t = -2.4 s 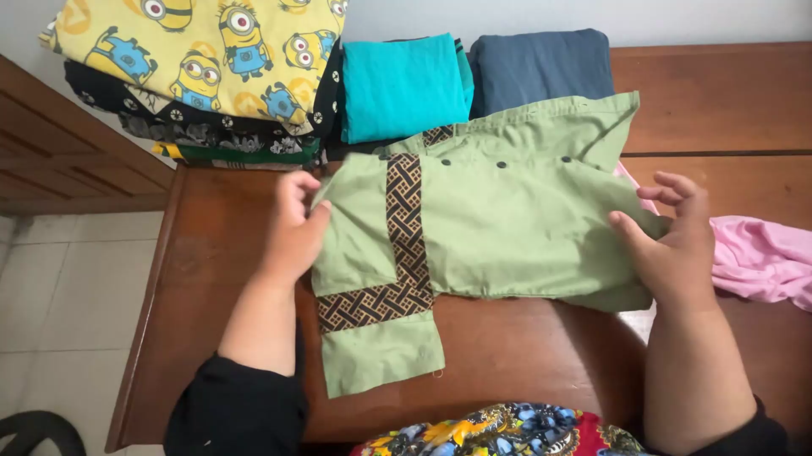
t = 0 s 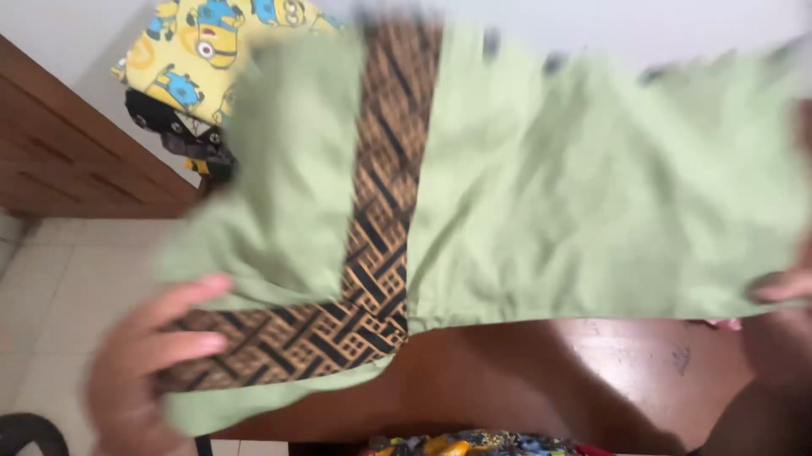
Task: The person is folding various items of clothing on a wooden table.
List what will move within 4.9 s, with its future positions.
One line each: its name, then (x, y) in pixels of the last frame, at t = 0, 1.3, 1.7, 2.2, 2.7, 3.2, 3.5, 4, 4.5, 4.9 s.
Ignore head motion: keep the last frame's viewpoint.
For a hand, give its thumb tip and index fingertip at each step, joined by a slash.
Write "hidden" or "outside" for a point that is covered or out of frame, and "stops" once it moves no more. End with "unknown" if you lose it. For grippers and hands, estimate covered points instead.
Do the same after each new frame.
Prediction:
green shirt with patterned trim: (469, 203) (455, 264) (450, 269) (446, 269) (447, 271) (449, 272) (444, 277) (440, 291) (455, 262) (453, 264)
left hand: (225, 395)/(218, 335) (390, 305)/(367, 254) (359, 294)/(329, 242) (305, 271)/(285, 268) (402, 373)/(388, 287) (302, 376)/(324, 334) (294, 454)/(320, 408) (281, 425)/(291, 401) (312, 355)/(298, 321) (305, 351)/(328, 335)
right hand: (734, 312)/(730, 296) (488, 287)/(494, 236) (503, 278)/(518, 223) (461, 331)/(460, 266) (461, 360)/(449, 287) (521, 330)/(522, 263) (466, 383)/(465, 366) (609, 286)/(609, 282) (609, 247)/(604, 248) (610, 302)/(613, 296)

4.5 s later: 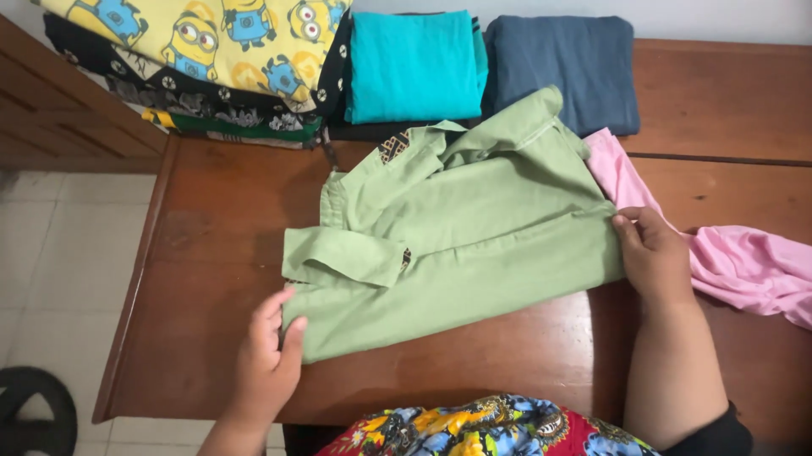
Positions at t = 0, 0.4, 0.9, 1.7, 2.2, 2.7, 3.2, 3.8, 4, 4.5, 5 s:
green shirt with patterned trim: (454, 234) (452, 236) (469, 229) (470, 229) (468, 224) (460, 223) (436, 248) (433, 244) (434, 247) (435, 242) (429, 262)
left hand: (301, 327)/(287, 291) (293, 323)/(318, 307) (308, 292)/(326, 263) (315, 286)/(328, 260) (303, 274)/(306, 259) (360, 317)/(336, 328) (309, 292)/(281, 285) (360, 338)/(356, 304) (349, 252)/(328, 222) (308, 206)/(313, 181) (340, 325)/(361, 320)
right hand: (621, 222)/(616, 222) (618, 279)/(622, 273) (616, 294)/(642, 287) (465, 321)/(460, 259) (547, 231)/(572, 187) (507, 269)/(517, 211) (510, 311)/(516, 241) (513, 312)/(517, 241) (509, 303)/(519, 243) (501, 171)/(517, 127) (530, 157)/(520, 126)

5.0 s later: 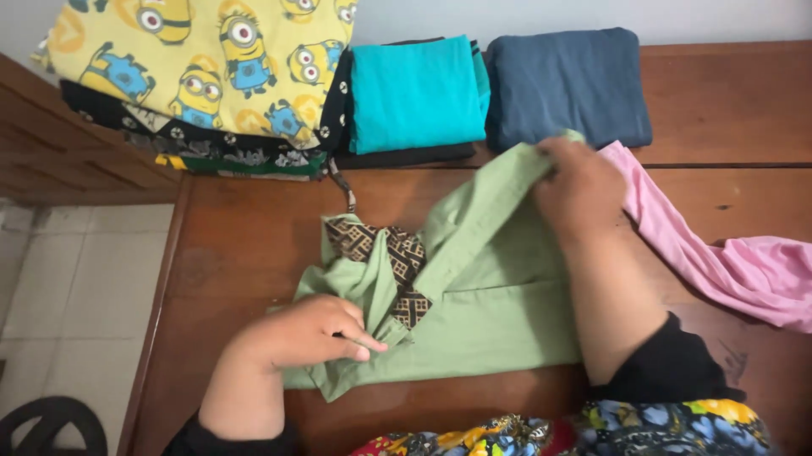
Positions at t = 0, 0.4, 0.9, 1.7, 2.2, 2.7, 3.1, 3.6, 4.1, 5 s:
green shirt with patterned trim: (454, 289) (462, 287) (454, 288) (473, 282) (472, 279) (452, 278) (461, 279) (467, 275) (463, 280) (458, 279)
left hand: (367, 357)/(387, 350) (350, 338)/(356, 337) (338, 305)/(336, 292) (334, 348)/(332, 339) (330, 251)/(331, 251) (325, 311)/(294, 270) (336, 339)/(325, 319) (356, 319)/(357, 300) (330, 349)/(329, 313) (313, 287)/(298, 290)
right hand: (555, 175)/(543, 143) (612, 158)/(609, 121) (540, 194)/(550, 133) (660, 285)/(652, 275) (635, 281)/(627, 285) (636, 301)/(617, 288) (646, 244)/(637, 245) (663, 238)/(650, 248) (605, 270)/(610, 279) (605, 285)/(604, 262)

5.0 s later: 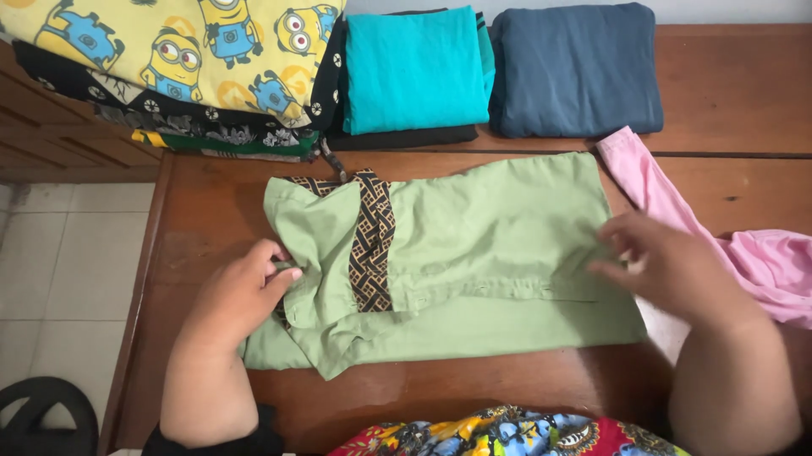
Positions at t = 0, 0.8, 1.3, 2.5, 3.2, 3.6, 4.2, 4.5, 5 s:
green shirt with patterned trim: (447, 263) (440, 266) (433, 275) (440, 275) (449, 318) (472, 303) (471, 278) stops
left hand: (296, 270)/(281, 273) (296, 282)/(269, 285) (292, 300)/(258, 264) (258, 273)/(266, 220) (298, 305)/(292, 283) (287, 285)/(292, 285) (282, 242)/(284, 246) (417, 307)/(425, 263) (438, 296)/(404, 232)
right hand: (597, 272)/(597, 249) (531, 278)/(520, 225) (513, 301)/(512, 210) (616, 203)/(636, 194) (666, 239)/(645, 226) (680, 200)/(675, 191) (683, 195)/(681, 189) (516, 268)/(539, 208) (493, 270)/(506, 207)

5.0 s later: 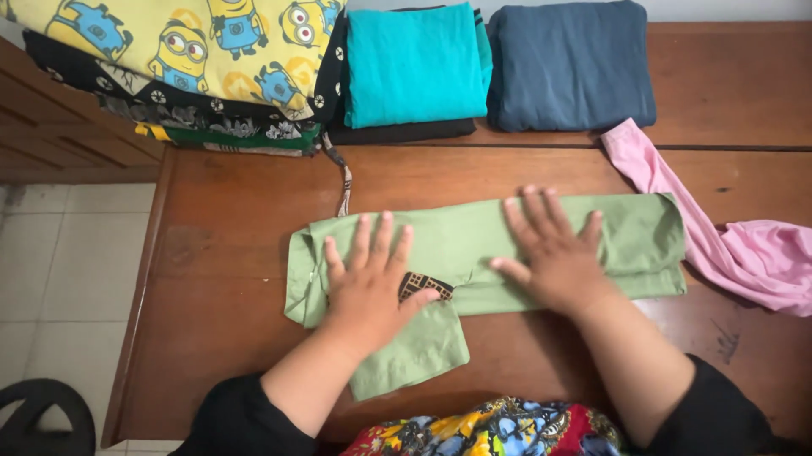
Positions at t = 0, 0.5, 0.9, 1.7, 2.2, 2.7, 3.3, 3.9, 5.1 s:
green shirt with patterned trim: (476, 266) (476, 263) (476, 264) (480, 259) (477, 259) (476, 258) (493, 254) (492, 254) (497, 249)
pink garment: (742, 260) (765, 263) (780, 268) (757, 267) stops
left hand: (441, 287)/(406, 226) (426, 281)/(393, 216) (425, 282)/(393, 217) (425, 281)/(392, 215) (433, 285)/(401, 215) (444, 297)/(434, 236) (370, 284)/(396, 239) (340, 239)/(350, 254) (412, 271)/(413, 251)
right hand: (494, 263)/(505, 201) (640, 192)/(647, 188) (649, 197)/(666, 212) (548, 246)/(571, 185) (480, 279)/(492, 207) (479, 278)/(476, 218) (490, 253)/(472, 260) (478, 250)/(474, 265) (449, 306)/(439, 246)

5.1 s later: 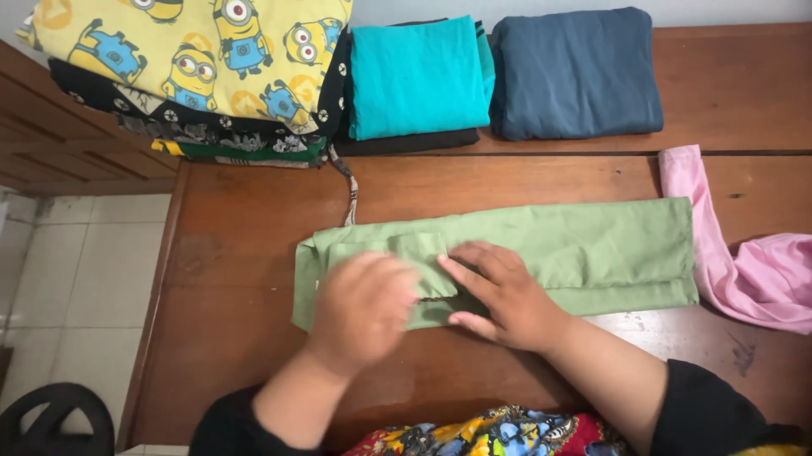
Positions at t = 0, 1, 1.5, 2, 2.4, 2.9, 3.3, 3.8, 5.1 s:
green shirt with patterned trim: (495, 261) (494, 265) (413, 267) (406, 265) (412, 265) (405, 266) (401, 263) (398, 263) (382, 267)
pink garment: (754, 276) (776, 269) (758, 296) stops
left hand: (411, 283)/(413, 264) (457, 316)/(451, 243) (485, 348)/(477, 289) (462, 340)/(439, 270) (402, 345)/(380, 245) (361, 310)/(361, 309) (342, 308)/(338, 313) (341, 315)/(331, 318) (456, 340)/(442, 251)
right hand: (449, 317)/(439, 258) (642, 255)/(689, 265) (524, 315)/(508, 271) (467, 326)/(447, 271) (468, 327)/(446, 277) (467, 326)/(443, 276) (467, 325)/(443, 276) (466, 323)/(441, 277) (469, 323)/(449, 288)

